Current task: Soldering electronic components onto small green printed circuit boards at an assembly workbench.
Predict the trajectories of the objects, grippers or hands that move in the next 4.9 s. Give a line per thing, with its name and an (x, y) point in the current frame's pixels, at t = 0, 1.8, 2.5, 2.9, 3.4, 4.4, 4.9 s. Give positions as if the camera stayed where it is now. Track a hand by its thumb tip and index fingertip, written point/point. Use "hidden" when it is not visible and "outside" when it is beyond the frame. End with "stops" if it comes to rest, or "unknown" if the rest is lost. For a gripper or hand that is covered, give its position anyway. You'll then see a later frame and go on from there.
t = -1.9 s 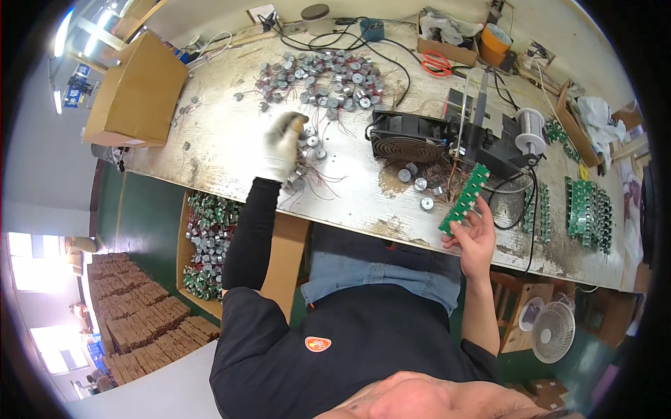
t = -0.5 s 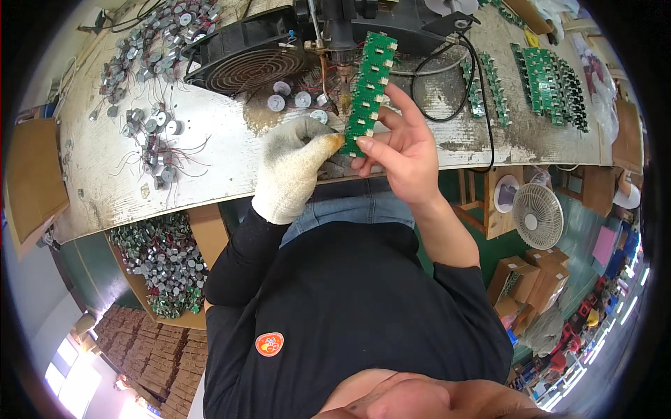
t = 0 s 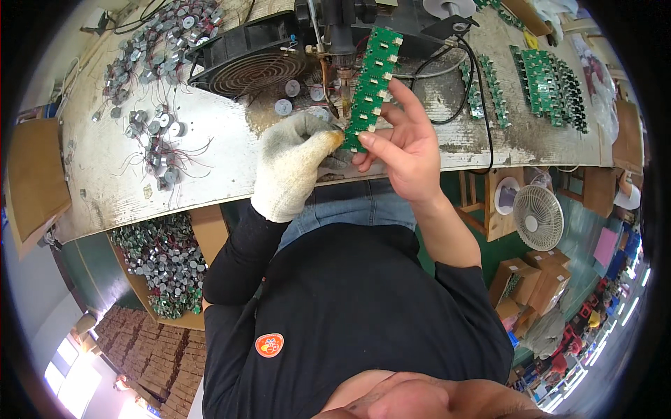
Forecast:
left hand: (333, 132)/(335, 139) (331, 131)/(338, 136) (174, 164)/(167, 155) (157, 143)/(165, 129) (173, 145)/(183, 131) (144, 137)/(149, 123) (328, 149)/(331, 150)

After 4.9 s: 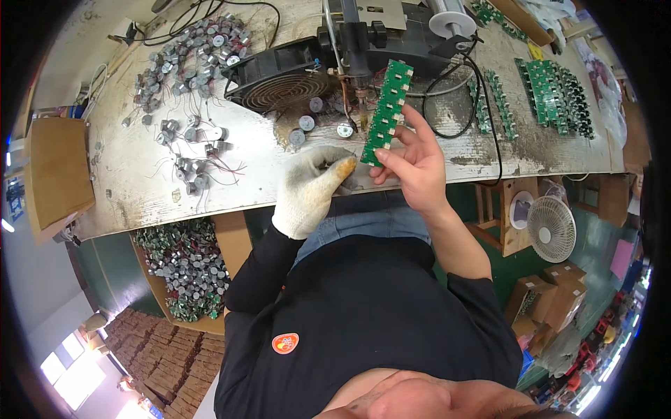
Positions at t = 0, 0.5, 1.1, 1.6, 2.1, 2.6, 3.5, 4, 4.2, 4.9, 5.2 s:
green circuit board strip: (387, 113) (393, 104) (394, 104) (394, 104) (392, 106) (392, 104) (390, 106) (403, 130) (407, 142) (465, 197) (467, 180)
left hand: (348, 162)/(351, 163) (346, 145)/(352, 147) (345, 141)/(350, 143) (347, 146)/(352, 145) (348, 149)/(352, 150) (349, 146)/(352, 148) (347, 146)/(351, 148) (350, 188)/(344, 176) (358, 201)/(353, 184) (445, 203)/(453, 165) (488, 201)/(496, 190)

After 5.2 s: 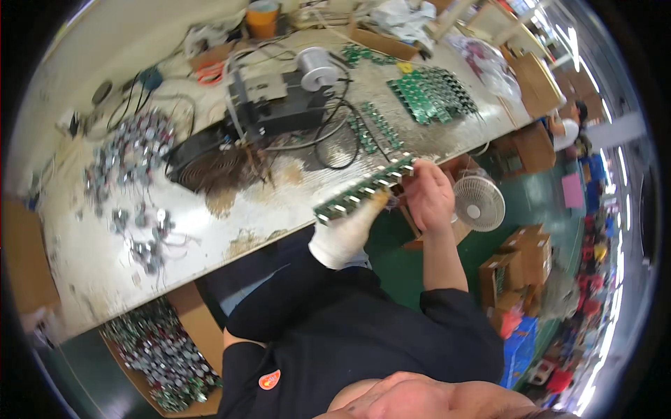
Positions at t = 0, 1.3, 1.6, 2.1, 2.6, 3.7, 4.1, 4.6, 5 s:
green circuit board strip: (365, 190) (326, 143) (333, 139) (359, 140) (366, 137) (348, 149) (212, 278) hidden hidden
left hand: (385, 195)/(388, 185) (332, 145)/(342, 136) (344, 146)/(341, 133) (365, 148)/(359, 132) (365, 144)/(362, 131) (348, 158)/(351, 141) (230, 269)/(232, 266) (158, 320)/(157, 321) (171, 316)/(164, 321)
right hand: (425, 167)/(415, 157) (359, 129)/(353, 135) (358, 126)/(349, 125) (375, 133)/(361, 125) (372, 134)/(364, 122) (343, 181)/(368, 128) (385, 147)/(374, 139) (351, 162)/(345, 161) (369, 160)/(364, 155)

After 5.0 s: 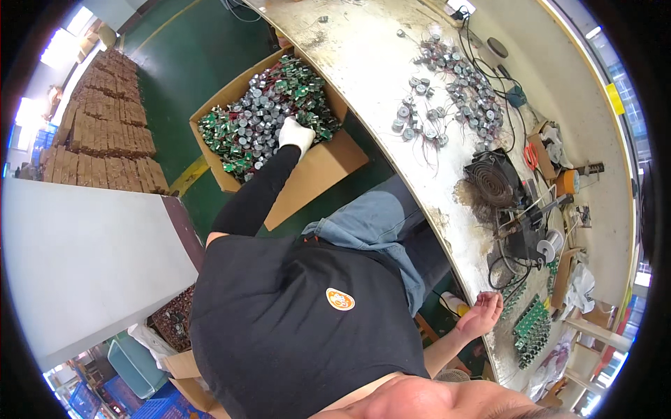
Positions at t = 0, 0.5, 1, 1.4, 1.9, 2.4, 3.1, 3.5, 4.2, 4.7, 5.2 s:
green circuit board strip: (513, 300) (513, 300) (513, 300) (513, 300) (515, 296) (483, 326) (477, 272) (474, 270) (459, 260) stops
left hand: (307, 133)/(297, 124) (363, 136)/(356, 124) (400, 95)/(398, 94) (414, 65)/(412, 63) (437, 149)/(434, 148) (446, 159)/(443, 158) (453, 212)/(454, 207) (459, 226)/(458, 222) (463, 240)/(456, 240) stops
right hand: (496, 298)/(498, 293) (511, 301)/(512, 297) (476, 334)/(475, 332) (497, 318)/(499, 320) (509, 301)/(513, 302) (485, 323)/(487, 320) (470, 271)/(476, 271) (472, 265)/(476, 264) (458, 258)/(462, 253) stops

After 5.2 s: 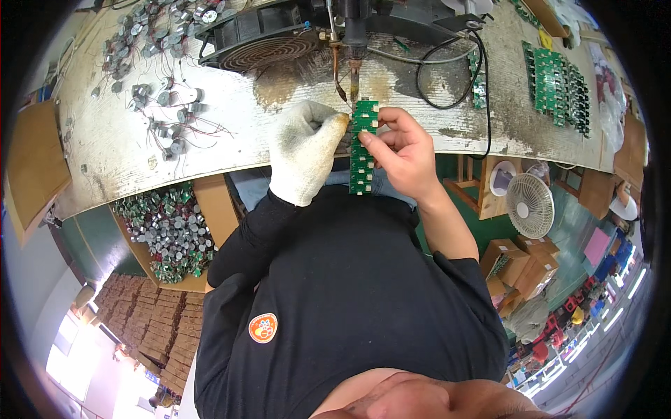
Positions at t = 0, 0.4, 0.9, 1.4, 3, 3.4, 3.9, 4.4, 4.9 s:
green circuit board strip: (363, 148) (363, 148) (362, 148) (362, 151) (360, 149) (361, 150) (357, 148) (380, 123) (375, 125)
left hand: (340, 118)/(336, 126) (340, 118)/(336, 124) (339, 116)/(334, 125) (339, 119)/(333, 128) (336, 112)/(335, 115) (335, 114)/(332, 115) (332, 113)/(327, 114) (208, 143)/(193, 134) (228, 127)/(227, 116)
right hand: (363, 139)/(368, 123) (363, 139)/(368, 123) (363, 138)/(367, 123) (363, 143)/(367, 127) (362, 144)/(366, 128) (362, 144)/(367, 126) (359, 140)/(363, 125) (381, 122)/(389, 93) (376, 124)/(382, 94)

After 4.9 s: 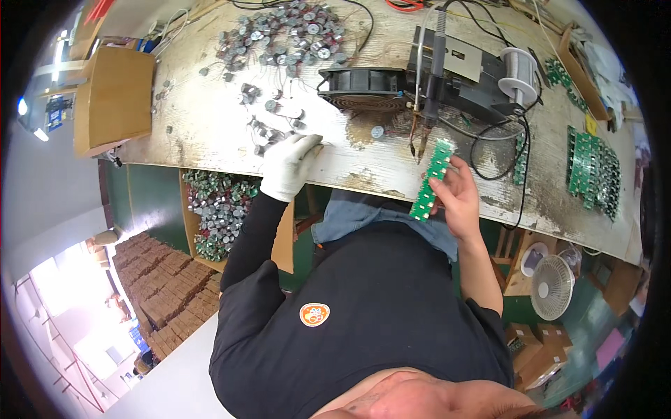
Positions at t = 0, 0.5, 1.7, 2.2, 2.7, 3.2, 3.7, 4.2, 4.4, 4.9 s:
green circuit board strip: (432, 180) (420, 184) (418, 184) (417, 186) (415, 188) (418, 186) (415, 188) (424, 175) stops
left hand: (318, 148)/(320, 139) (380, 172)/(381, 164) (400, 167)/(404, 174) (400, 169)/(404, 177) (404, 163)/(404, 166) (406, 160)/(408, 164) (389, 176)/(379, 152) (290, 157)/(296, 143) (290, 152)/(295, 143) (310, 145)/(303, 142)
right hand: (433, 180)/(443, 157) (421, 190)/(433, 162) (416, 193)/(431, 164) (415, 195)/(430, 167) (413, 198)/(429, 169) (416, 195)/(432, 167) (414, 195)/(430, 166) (421, 185)/(441, 154) stops

